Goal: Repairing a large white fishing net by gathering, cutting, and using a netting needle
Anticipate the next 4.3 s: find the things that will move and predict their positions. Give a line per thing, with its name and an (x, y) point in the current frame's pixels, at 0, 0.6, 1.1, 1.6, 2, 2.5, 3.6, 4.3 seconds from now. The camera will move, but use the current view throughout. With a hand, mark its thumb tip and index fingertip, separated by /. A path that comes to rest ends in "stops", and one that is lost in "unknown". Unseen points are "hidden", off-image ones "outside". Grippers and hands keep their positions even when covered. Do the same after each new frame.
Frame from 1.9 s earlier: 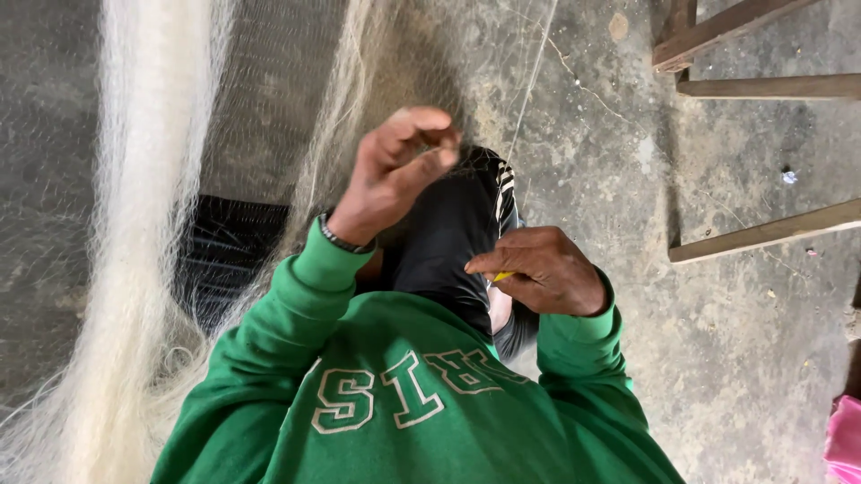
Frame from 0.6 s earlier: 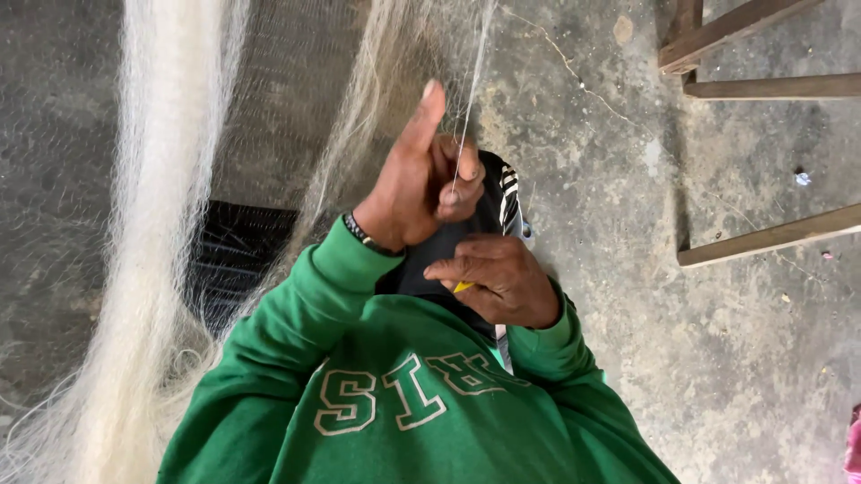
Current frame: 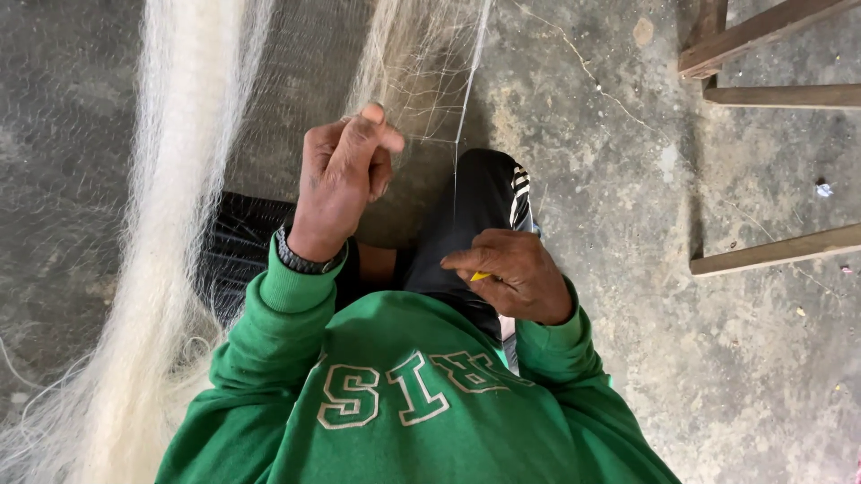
white fishing net: (175, 202) (184, 204) (230, 192) (242, 192) (237, 184) (242, 187) (214, 220) (194, 232)
yellow netting needle: (482, 276) (512, 174) (530, 226) (483, 252) (489, 274) (490, 234) (406, 223) (408, 224)
left hand: (369, 109)/(403, 148) (426, 189)/(440, 242) (351, 129)/(393, 160) (339, 112)/(372, 110) (460, 145)/(466, 101) (386, 114)/(382, 99) (269, 79)/(297, 69) (256, 108)/(302, 95)
right hand: (461, 270)/(440, 265) (471, 187)/(457, 185) (480, 212)/(474, 217) (451, 237)/(439, 238) (460, 256)/(442, 253) (483, 211)/(470, 208) (416, 217)/(397, 197) (413, 215)/(390, 203)

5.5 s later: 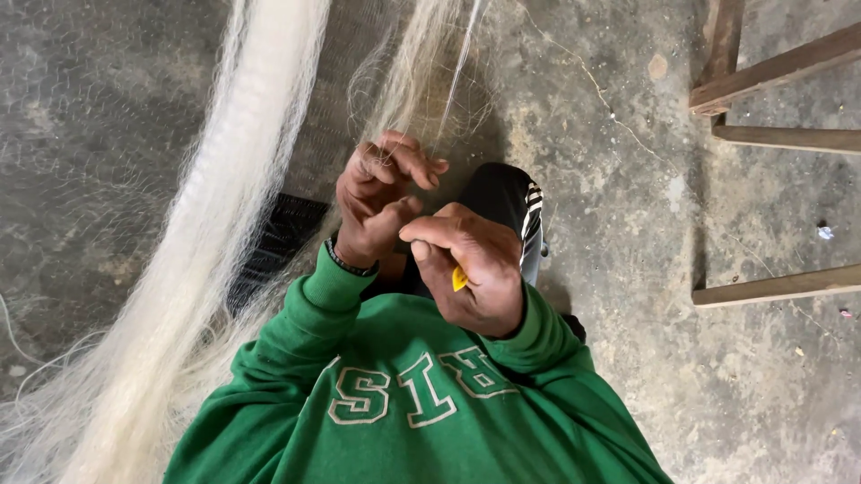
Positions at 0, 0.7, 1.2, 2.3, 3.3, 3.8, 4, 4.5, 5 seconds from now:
white fishing net: (229, 202) (223, 193) (223, 189) (205, 216) (210, 211) (212, 211) (221, 200) (233, 204) (223, 213)
yellow netting needle: (459, 278) (457, 128) (398, 149) (469, 194) (417, 158) (395, 193) (363, 224) (248, 373) (243, 361)
left hand: (420, 202)/(385, 191) (426, 199)/(382, 196) (428, 188)/(387, 182) (311, 167)/(358, 170) (355, 177)/(359, 183) (369, 164)/(383, 175) (374, 157)/(374, 179) (365, 163)/(362, 167) (341, 163)/(351, 164)
right hand: (417, 242)/(397, 231) (453, 126)/(459, 125) (403, 158)/(406, 128) (473, 210)/(462, 202) (424, 157)/(429, 166) (403, 191)/(400, 161) (372, 219)/(351, 207) (253, 342)/(246, 345) (258, 333)/(244, 338)

